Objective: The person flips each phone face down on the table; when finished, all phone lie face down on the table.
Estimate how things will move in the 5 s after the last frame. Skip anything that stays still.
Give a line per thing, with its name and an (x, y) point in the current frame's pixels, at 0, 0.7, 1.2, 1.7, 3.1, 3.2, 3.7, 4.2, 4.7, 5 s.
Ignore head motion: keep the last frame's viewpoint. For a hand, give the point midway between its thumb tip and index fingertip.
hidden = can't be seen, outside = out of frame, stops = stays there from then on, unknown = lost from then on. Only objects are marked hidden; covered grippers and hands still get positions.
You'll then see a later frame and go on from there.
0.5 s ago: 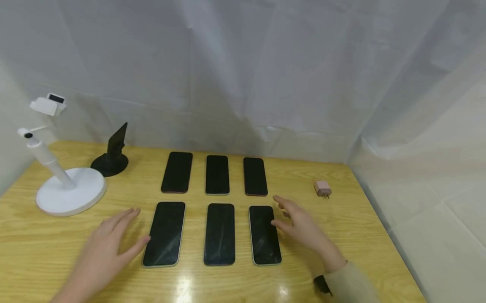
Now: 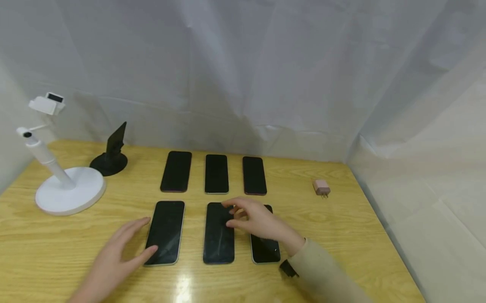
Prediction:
left hand: (152, 228) (157, 239) (158, 242) (158, 243) (156, 240) (155, 240) (154, 242) (147, 242) (143, 242) (142, 243)
right hand: (219, 212) (179, 202) (175, 205) (175, 206) (166, 196) (165, 196) (160, 196) (161, 198) stops

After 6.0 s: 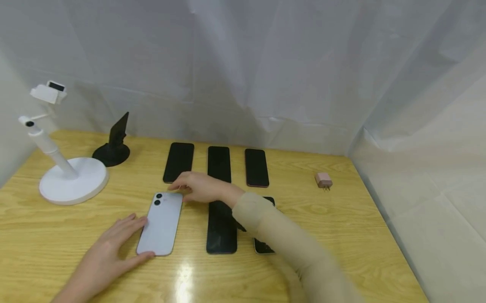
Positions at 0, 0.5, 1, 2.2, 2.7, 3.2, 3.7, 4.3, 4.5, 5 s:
blue smartphone: (222, 224) (222, 224) (222, 224) (223, 223) (224, 220) (224, 219) (219, 220) (214, 221) stops
left hand: (150, 233) (185, 235) (214, 236) (217, 237) (219, 234) (218, 234) (215, 231) (211, 231) (206, 231) (201, 232)
right hand: (172, 194) (211, 196) (224, 197) (226, 198) (227, 193) (222, 191) (212, 190) (209, 194) (207, 195) (205, 196)

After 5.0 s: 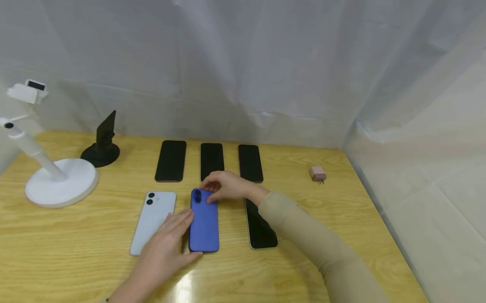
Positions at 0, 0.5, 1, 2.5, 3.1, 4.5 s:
left hand: (195, 231) (193, 233) (195, 231) (257, 230) (255, 231) (251, 224)
right hand: (199, 194) (199, 197) (202, 196) (256, 195) (256, 196) (250, 188)

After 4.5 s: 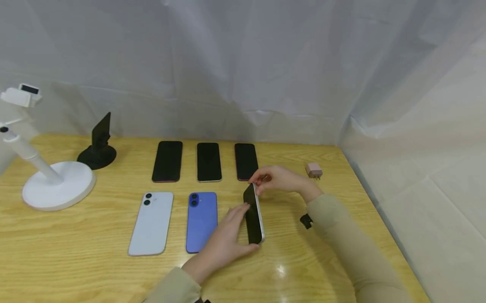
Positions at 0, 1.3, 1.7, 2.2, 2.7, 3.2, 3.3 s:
left hand: (248, 221) (240, 225) (240, 225) (244, 225) (243, 225) (231, 207) (219, 197)
right hand: (247, 186) (237, 188) (239, 189) (241, 190) (241, 191) (230, 187) (226, 184)

